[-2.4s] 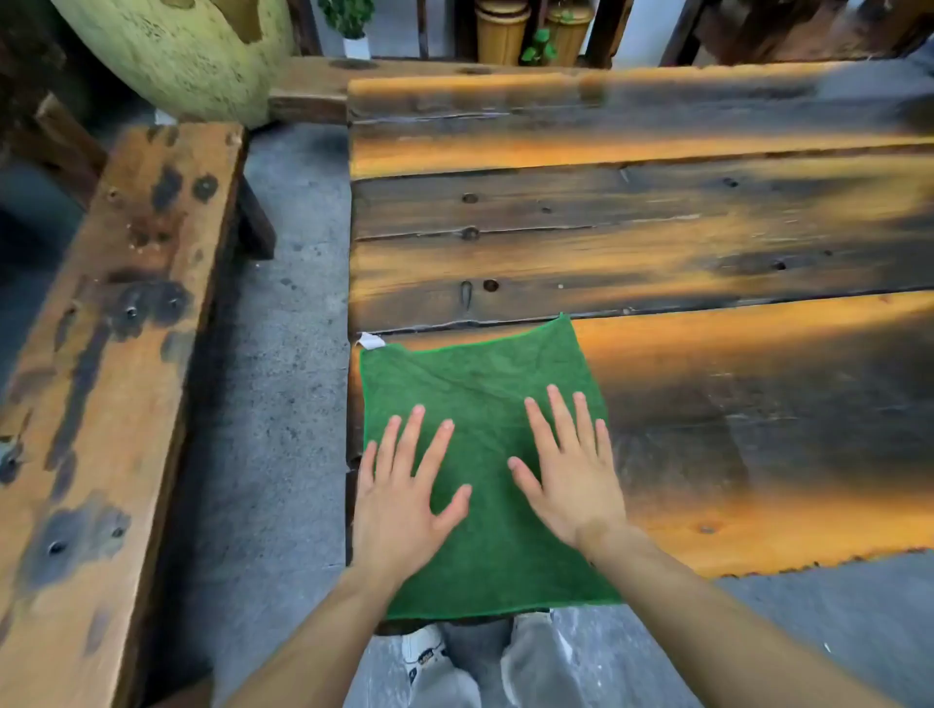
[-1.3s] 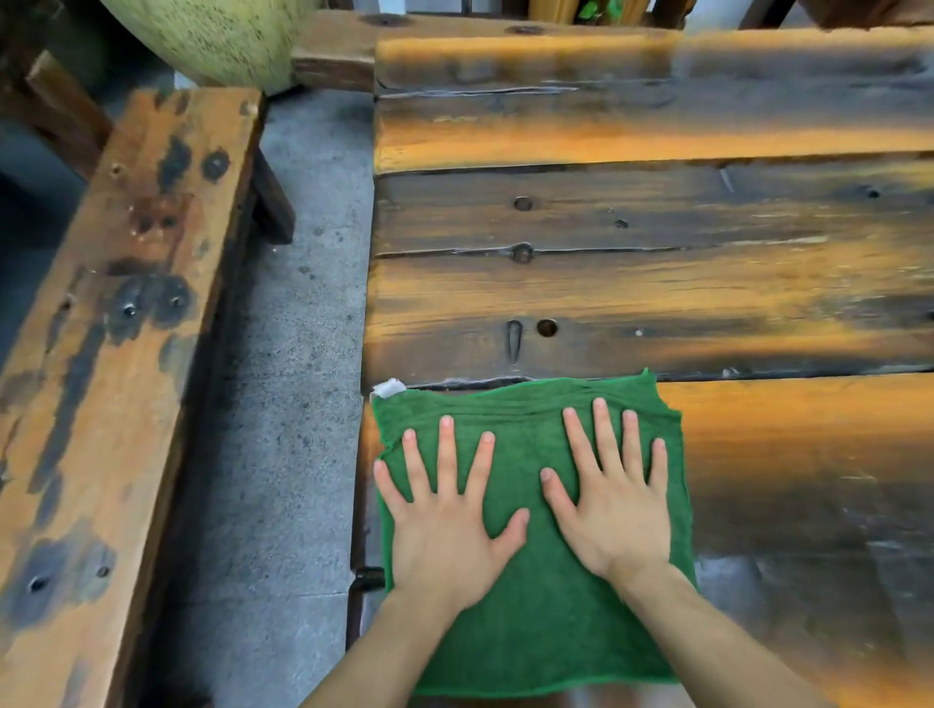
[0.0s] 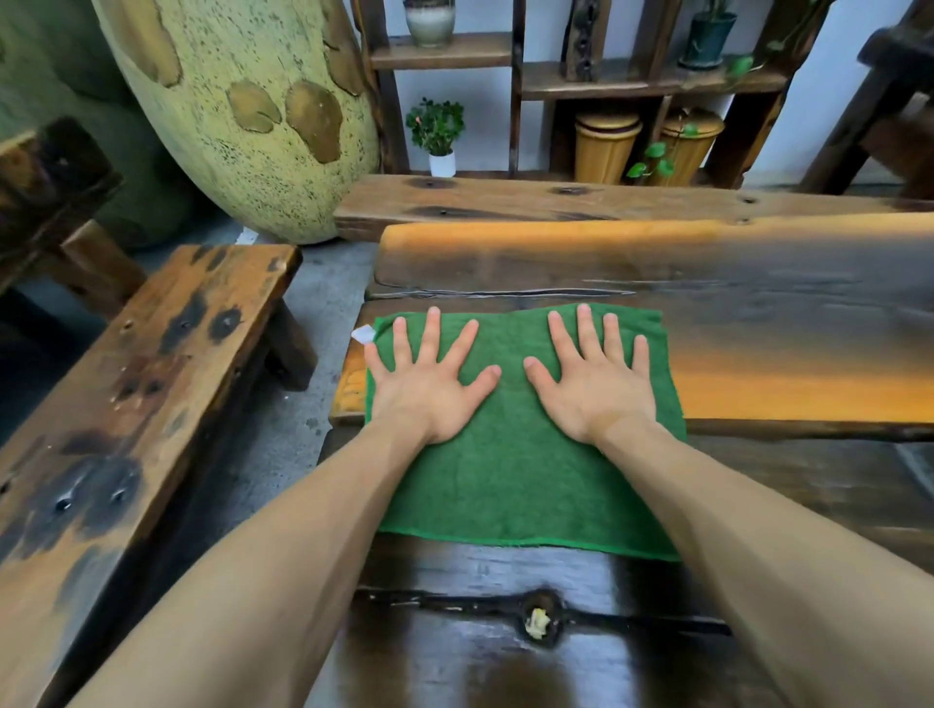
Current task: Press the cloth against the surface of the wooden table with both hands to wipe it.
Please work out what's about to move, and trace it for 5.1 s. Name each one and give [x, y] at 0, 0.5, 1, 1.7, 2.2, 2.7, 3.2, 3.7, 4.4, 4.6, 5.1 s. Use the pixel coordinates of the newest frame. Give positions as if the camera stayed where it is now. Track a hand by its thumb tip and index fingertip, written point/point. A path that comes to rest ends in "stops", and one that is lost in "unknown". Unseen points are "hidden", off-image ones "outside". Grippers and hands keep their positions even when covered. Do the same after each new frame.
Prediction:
green cloth: [518, 416] [506, 319] [506, 288] [533, 332] [598, 445] [686, 612] outside outside hidden hidden hidden
left hand: [496, 367]/[471, 319] [490, 280]/[469, 244] [484, 256]/[466, 225] [521, 337]/[489, 295] [605, 477]/[545, 399] [704, 699]/[605, 556] outside outside unknown
right hand: [532, 357]/[557, 311] [515, 272]/[539, 236] [519, 247]/[541, 214] [551, 327]/[572, 286] [626, 461]/[652, 392] [728, 685]/[763, 560] outside outside unknown

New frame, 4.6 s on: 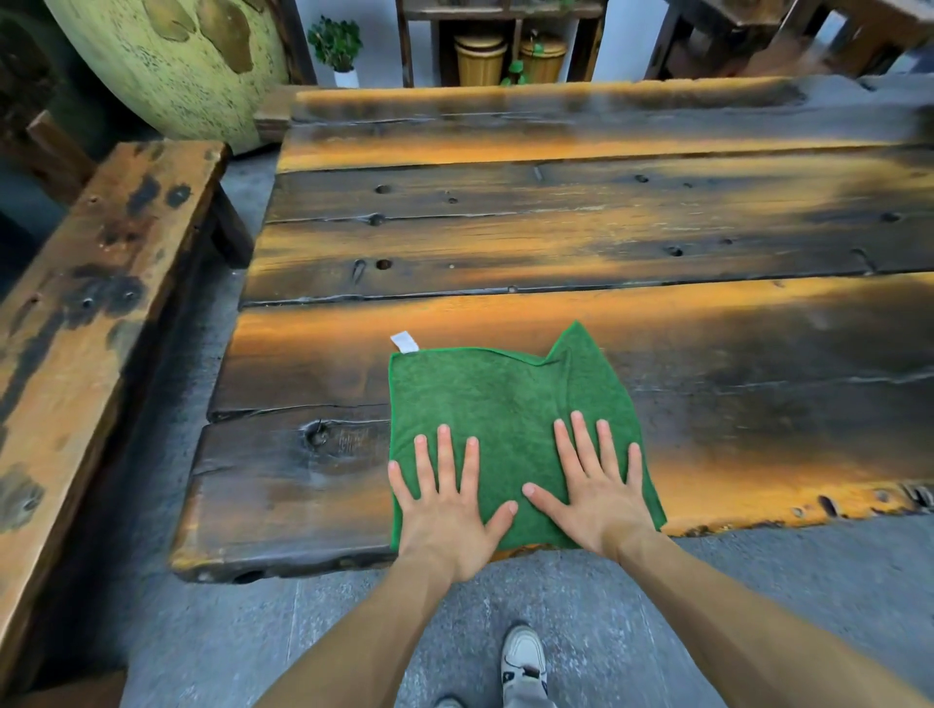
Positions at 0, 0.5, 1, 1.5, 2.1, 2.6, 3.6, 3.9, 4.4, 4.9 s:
green cloth: [512, 450] [522, 460] [542, 424] [542, 343] [535, 258] [520, 198] [510, 121] [508, 119] [512, 124] [531, 144]
left hand: [511, 497]/[467, 433] [528, 502]/[487, 442] [538, 407]/[505, 354] [535, 315]/[507, 276] [528, 228]/[503, 198] [512, 171]/[491, 146] [503, 97]/[485, 83] [497, 94]/[481, 79] [506, 112]/[487, 98] [528, 150]/[507, 133]
right hand: [529, 483]/[561, 419] [540, 486]/[572, 427] [545, 391]/[575, 348] [547, 300]/[570, 268] [541, 217]/[557, 192] [524, 162]/[538, 140] [511, 96]/[523, 79] [512, 92]/[523, 76] [517, 110]/[527, 96] [540, 150]/[546, 132]

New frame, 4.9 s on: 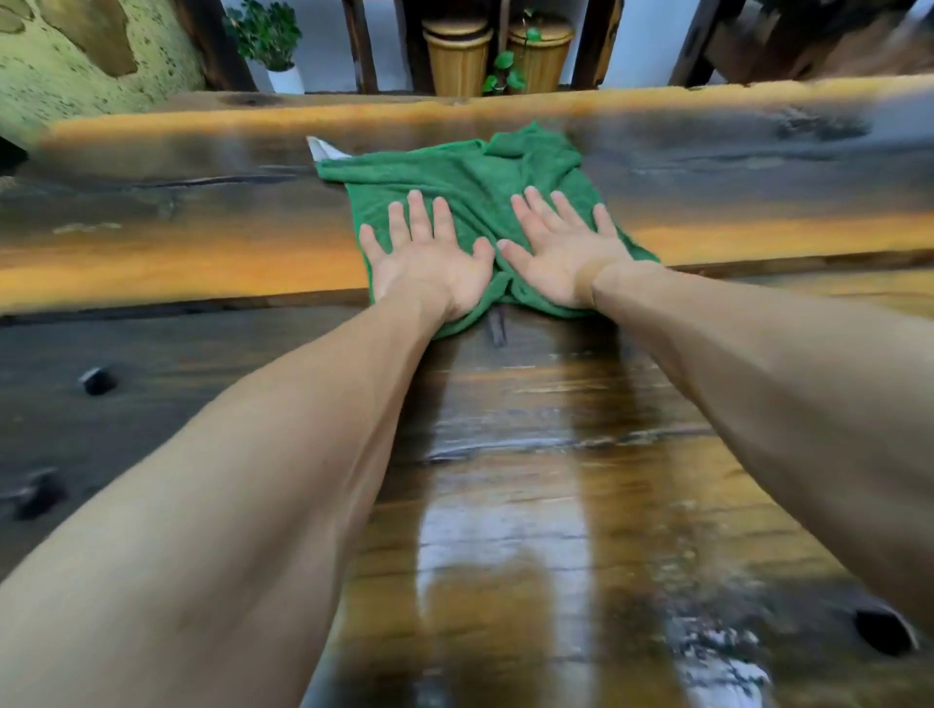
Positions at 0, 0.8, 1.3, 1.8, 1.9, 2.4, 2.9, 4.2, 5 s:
green cloth: [485, 226] [610, 520] outside hidden hidden outside outside [800, 504] [676, 212]
left hand: [476, 242]/[435, 200] [611, 590]/[542, 482] outside unknown
right hand: [502, 242]/[518, 197] [649, 593]/[668, 474] outside unknown

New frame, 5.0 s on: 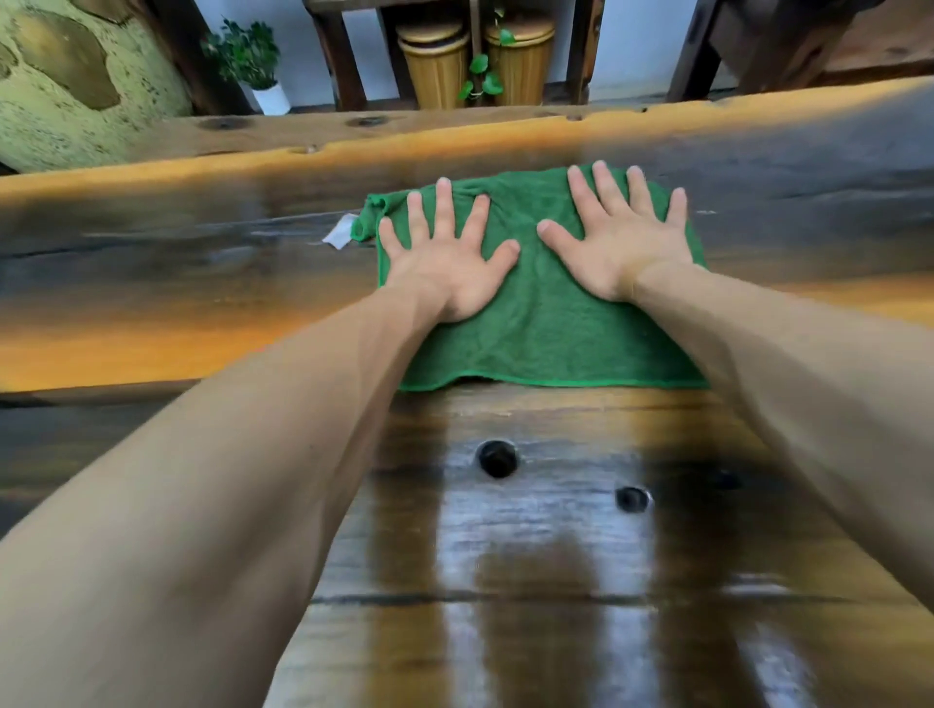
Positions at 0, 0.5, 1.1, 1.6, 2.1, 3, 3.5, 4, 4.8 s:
green cloth: [534, 274] [543, 191] [542, 174] [564, 225] [588, 311] outside outside hidden hidden
left hand: [514, 240]/[480, 194] [524, 161]/[494, 128] [527, 155]/[491, 129] [561, 217]/[522, 177] [582, 335]/[543, 276] outside outside unknown
right hand: [545, 220]/[577, 169] [547, 149]/[573, 109] [555, 139]/[582, 103] [580, 205]/[600, 161] [607, 320]/[627, 257] outside outside unknown

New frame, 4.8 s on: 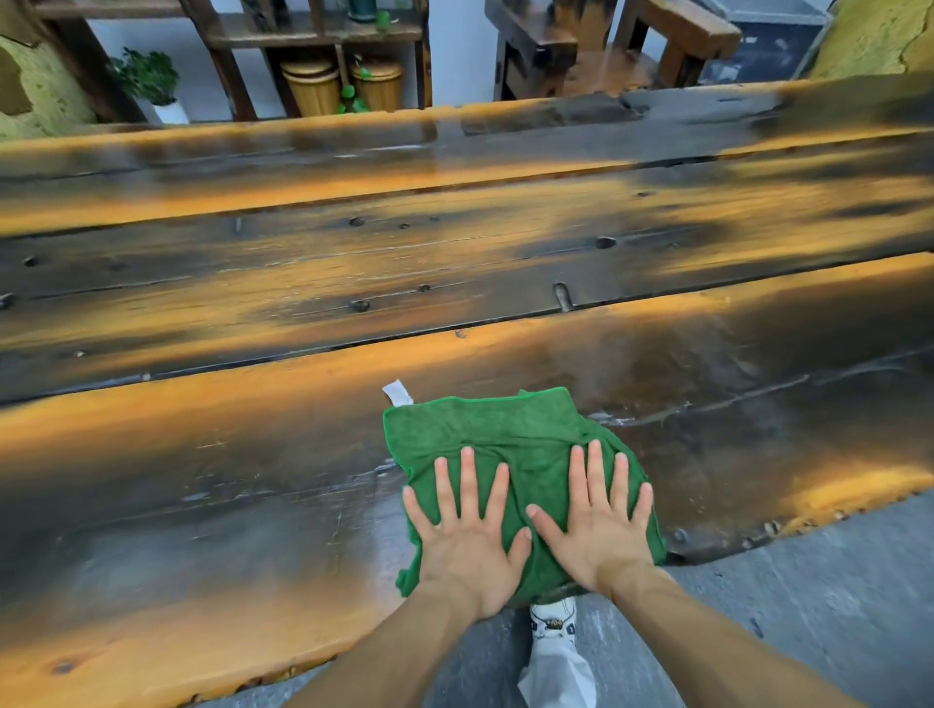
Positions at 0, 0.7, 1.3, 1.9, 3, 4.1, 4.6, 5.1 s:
green cloth: [525, 493] [535, 355] [517, 265] [499, 202] [464, 130] [510, 164] [541, 198] [573, 254]
left hand: [529, 518]/[499, 454] [527, 331]/[498, 299] [506, 246]/[481, 218] [486, 180]/[465, 159] [454, 115]/[437, 102] [509, 166]/[489, 149] [547, 215]/[522, 191] [583, 284]/[557, 256]
right hand: [531, 499]/[585, 442] [530, 320]/[560, 286] [514, 235]/[536, 207] [498, 171]/[514, 149] [463, 112]/[478, 93] [512, 159]/[515, 141] [549, 209]/[554, 184] [583, 279]/[590, 245]

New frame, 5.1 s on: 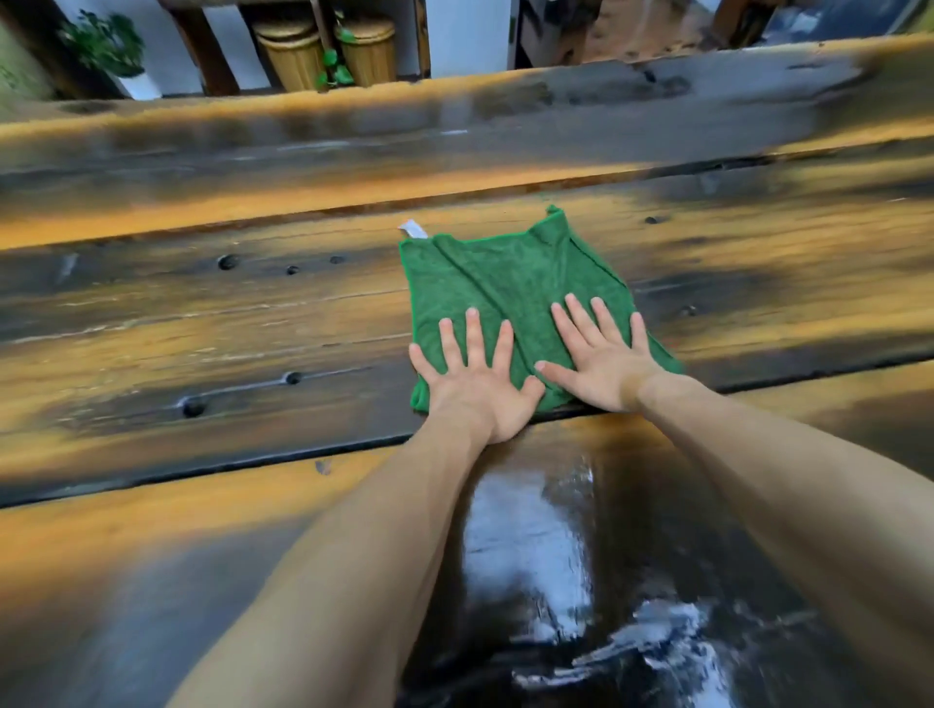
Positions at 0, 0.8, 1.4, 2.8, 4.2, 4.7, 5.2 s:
green cloth: [525, 321] [618, 574] outside [695, 381] [594, 126] [584, 99] [616, 122]
left hand: [535, 373]/[504, 321] [641, 690]/[585, 578] outside [694, 359]/[655, 308] [592, 99]/[570, 81] [582, 76]/[562, 59] [615, 112]/[593, 91]
right hand: [536, 362]/[556, 304] [636, 667]/[652, 546] outside [691, 334]/[707, 280] [598, 92]/[607, 69] [590, 71]/[600, 49] [622, 103]/[629, 80]

